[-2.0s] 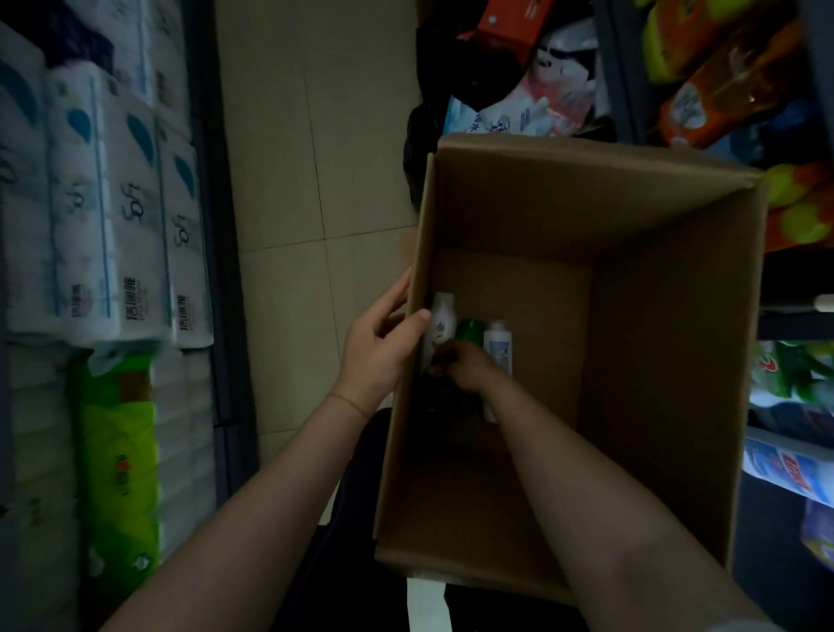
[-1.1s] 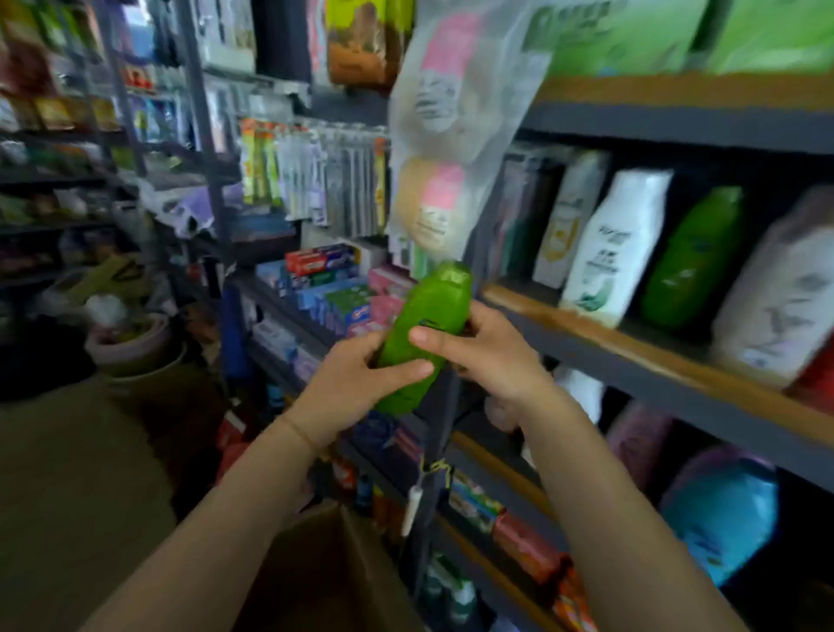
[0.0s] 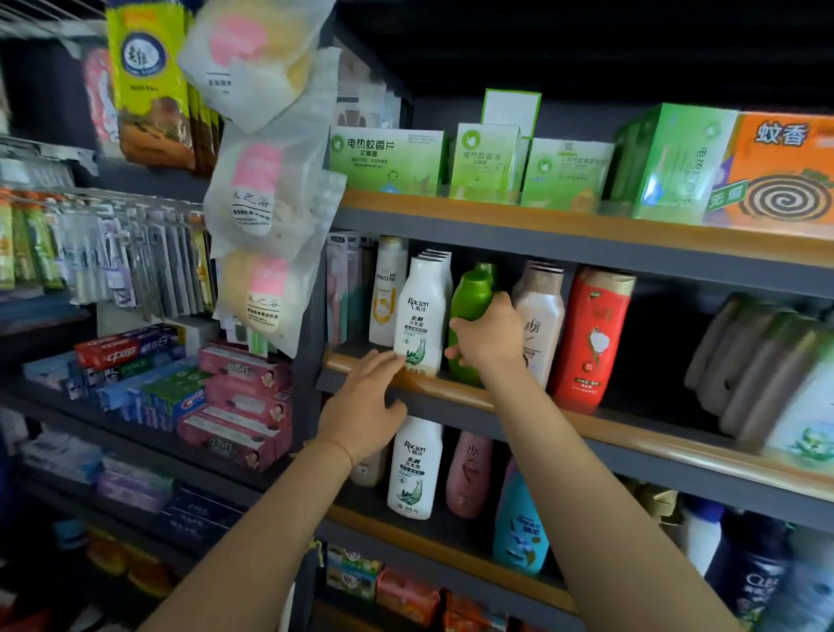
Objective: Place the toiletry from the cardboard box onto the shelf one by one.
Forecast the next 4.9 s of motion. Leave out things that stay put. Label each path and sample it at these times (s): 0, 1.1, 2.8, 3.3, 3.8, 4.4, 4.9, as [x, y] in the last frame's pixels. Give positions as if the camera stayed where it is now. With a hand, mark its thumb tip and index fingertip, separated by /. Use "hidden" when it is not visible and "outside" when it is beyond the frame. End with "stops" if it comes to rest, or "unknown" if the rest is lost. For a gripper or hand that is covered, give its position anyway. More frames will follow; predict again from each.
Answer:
light green shampoo bottle: [469, 323] [460, 334] hidden hidden hidden hidden [494, 286]
dark green shampoo bottle: hidden hidden outside outside outside outside [410, 338]
left hand: [397, 393]/[404, 347] [397, 393]/[405, 347] outside outside outside outside [418, 403]/[394, 370]
right hand: [458, 320]/[477, 311] [486, 314]/[485, 255] outside unknown

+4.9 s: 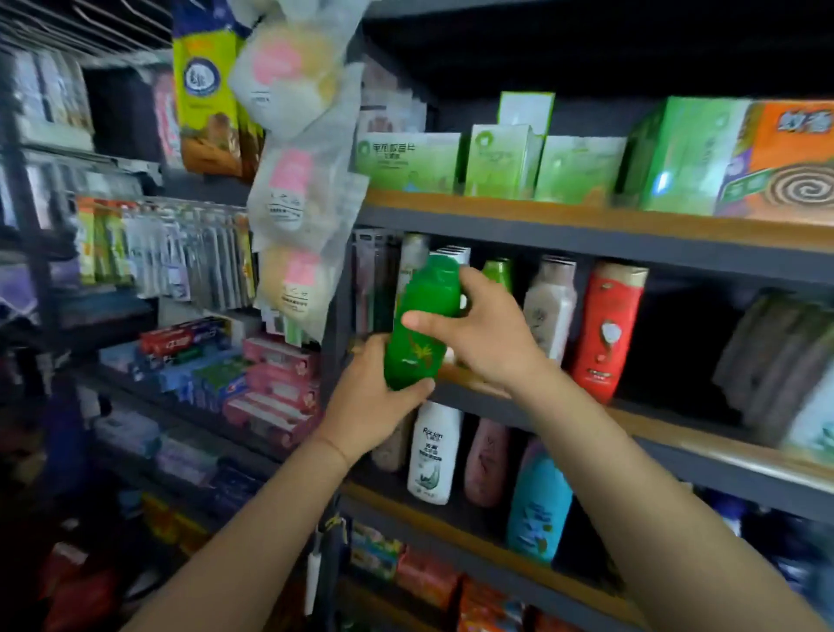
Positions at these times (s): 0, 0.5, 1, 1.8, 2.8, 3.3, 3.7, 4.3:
dark green shampoo bottle: [422, 323] [496, 315] [481, 319] stops
white Pantene bottle with gold cap: hidden hidden hidden hidden outside outside [151, 616] [387, 362]
left hand: [429, 384]/[408, 353] [464, 389]/[464, 354] [459, 391]/[466, 351] [313, 469]/[326, 453] outside outside [178, 601]/[172, 580] [371, 366]/[373, 359]
right hand: [401, 317]/[425, 290] [477, 308]/[509, 293] [464, 301]/[500, 288] [355, 395]/[368, 402] outside outside [187, 557]/[165, 571] [373, 349]/[380, 336]

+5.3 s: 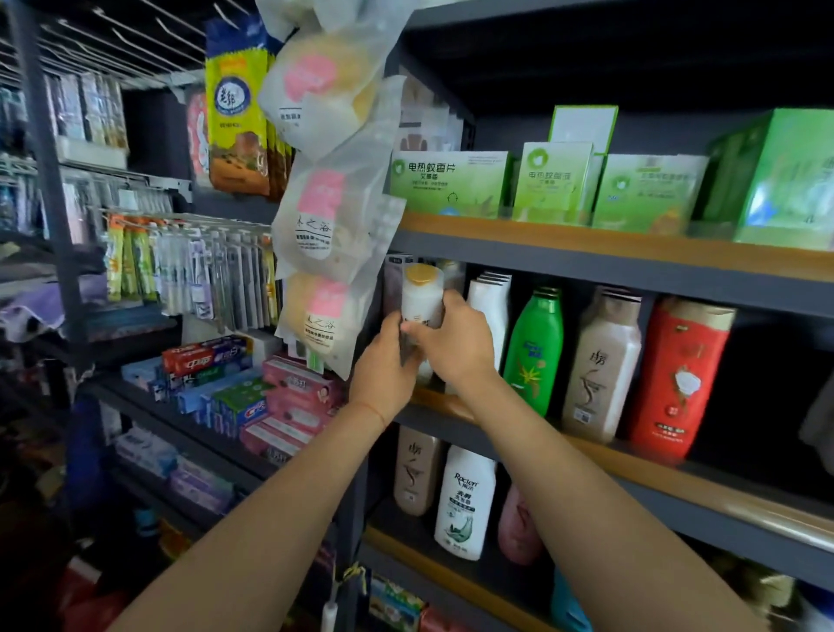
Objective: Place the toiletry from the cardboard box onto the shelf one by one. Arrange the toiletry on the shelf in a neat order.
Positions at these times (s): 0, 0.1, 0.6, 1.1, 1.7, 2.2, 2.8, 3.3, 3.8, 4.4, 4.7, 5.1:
white Lafang bottle with gold swirl: outside outside outside outside outside outside outside outside [445, 452] [681, 373] [620, 374] [609, 368]
left hand: [421, 346]/[411, 319] [420, 345]/[409, 310] [426, 336]/[411, 305] [429, 337]/[410, 302] outside outside outside outside [459, 469]/[458, 433] [567, 460]/[569, 402] [560, 462]/[561, 410] [561, 456]/[566, 415]
right hand: [402, 323]/[437, 317] [402, 320]/[437, 314] [435, 337]/[433, 314] [452, 375]/[443, 370] outside outside outside outside [440, 497]/[438, 439] [661, 416]/[681, 380] [612, 409]/[625, 371] [593, 400]/[612, 363]

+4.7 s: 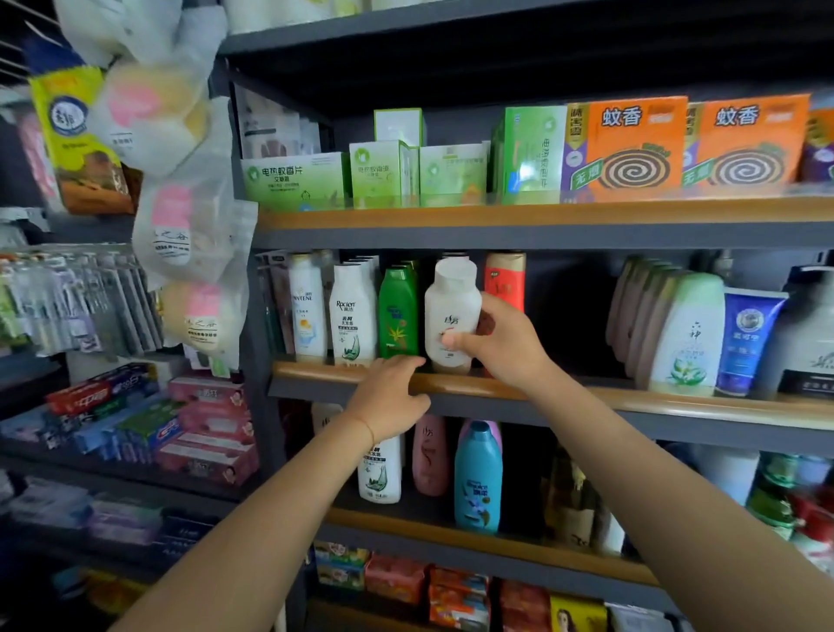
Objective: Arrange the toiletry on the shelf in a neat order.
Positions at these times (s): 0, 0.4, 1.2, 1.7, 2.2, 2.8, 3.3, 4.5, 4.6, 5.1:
red bottles with gold caps: [504, 293] [504, 293] [504, 293] [504, 293] [504, 293] [507, 311] [510, 301] [534, 318] stops
left hand: [423, 392]/[423, 354] [422, 387]/[427, 357] [427, 382]/[423, 351] [456, 386]/[459, 360] [474, 382]/[482, 349] [501, 352]/[521, 346] [535, 339]/[519, 315] [549, 274]/[555, 293] [519, 269]/[554, 289] [516, 266]/[557, 280]
right hand: [445, 341]/[453, 312] [436, 339]/[449, 309] [448, 335]/[479, 319] [551, 344]/[561, 341] [540, 335]/[556, 342] [494, 317]/[524, 286] [491, 325]/[509, 271] [517, 316]/[516, 290] [521, 315]/[520, 289] [557, 260]/[519, 283]

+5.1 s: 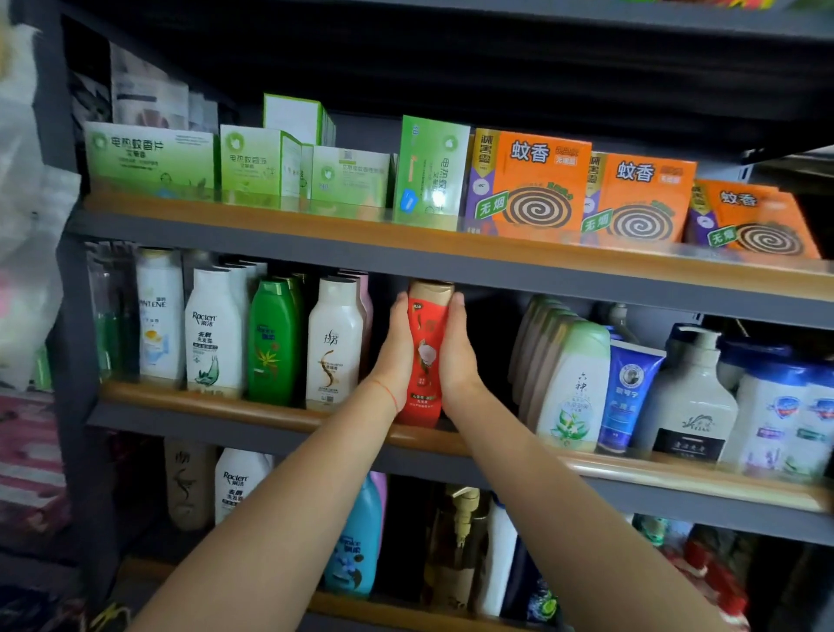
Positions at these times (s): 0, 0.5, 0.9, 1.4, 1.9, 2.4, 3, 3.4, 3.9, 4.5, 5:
white Lafang bottle with gold swirl: [334, 344] [334, 344] [334, 344] [334, 344] [334, 344] [334, 344] [342, 345] [345, 344] [373, 350] [390, 351] [443, 359]
red bottles with gold caps: [425, 353] [474, 361] [499, 365] [507, 364] [524, 364] stops
pink Lafang bottles: [365, 315] [365, 315] [365, 315] [365, 315] [365, 315] [365, 315] [344, 273] [343, 271] [371, 276] [369, 328] [369, 328]
left hand: [411, 293]/[453, 314] [457, 301]/[502, 328] [475, 308]/[526, 334] [480, 314]/[527, 351] [500, 319]/[542, 356] [351, 344]/[360, 330] [320, 291]/[364, 322] [323, 291]/[361, 324] [357, 300]/[390, 332] [397, 351]/[398, 338] [466, 364]/[456, 349]
right hand: [455, 292]/[418, 312] [508, 305]/[465, 324] [534, 309]/[498, 328] [502, 399]/[517, 355] [527, 409]/[538, 366] [420, 351]/[418, 343] [370, 293]/[343, 311] [379, 295]/[346, 309] [409, 297]/[364, 318] [410, 344]/[410, 326] [460, 376]/[456, 360]

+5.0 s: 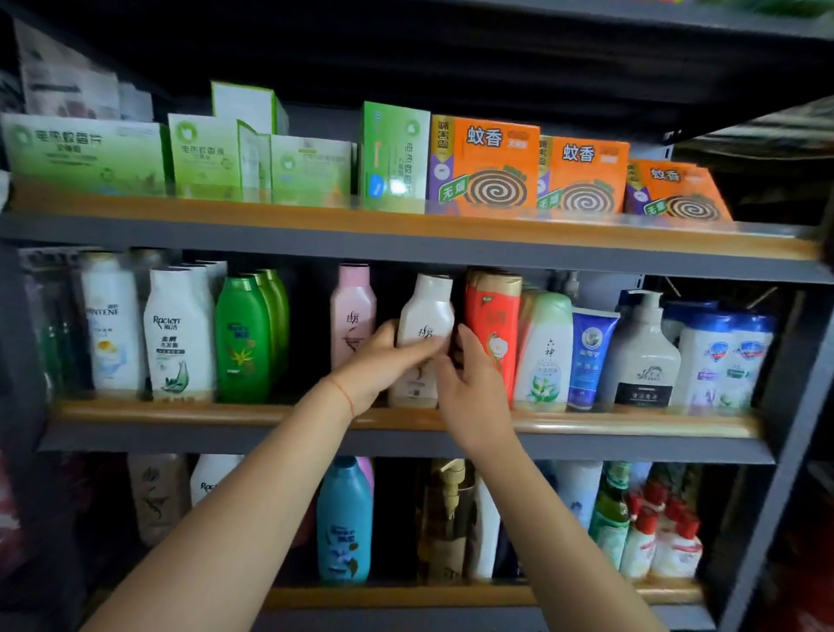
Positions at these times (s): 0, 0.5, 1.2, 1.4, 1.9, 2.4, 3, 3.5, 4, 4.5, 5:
light green shampoo bottle: [267, 326] [267, 326] [267, 326] [267, 326] [267, 326] [267, 326] hidden hidden hidden [266, 275] [306, 282]
dark green shampoo bottle: [242, 340] [242, 340] [242, 340] [242, 340] [242, 340] [242, 340] [257, 336] [265, 338] [271, 336] [274, 338] [314, 345]
white Lafang bottle with gold swirl: [422, 340] [446, 340] stops
pink Lafang bottles: [352, 319] [352, 319] [350, 326] [350, 327] [376, 337] [394, 338] stops
beige Lafang bottle: [435, 276] [433, 294] [413, 316] [413, 316] [413, 316] hidden hidden hidden hidden hidden hidden
light green shampoo bottle: [280, 315] [280, 315] [280, 315] [280, 315] [280, 315] [280, 315] hidden hidden hidden [258, 268] [298, 274]
left hand: [444, 343]/[431, 330] [483, 328]/[448, 311] [352, 268]/[333, 304] [317, 284]/[334, 302] [396, 297]/[386, 310] [349, 305]/[334, 297] [244, 298]/[248, 306] [243, 282]/[263, 303] [243, 281]/[271, 291] [251, 290]/[278, 303] [298, 298]/[327, 315]
right hand: [440, 354]/[435, 340] [465, 377]/[466, 371] [365, 276]/[368, 303] [362, 274]/[347, 308] [385, 357]/[387, 340] [372, 370]/[360, 361] [247, 282]/[280, 303] [256, 274]/[276, 303] [244, 279]/[273, 297] [281, 278]/[247, 303] [326, 287]/[288, 313]

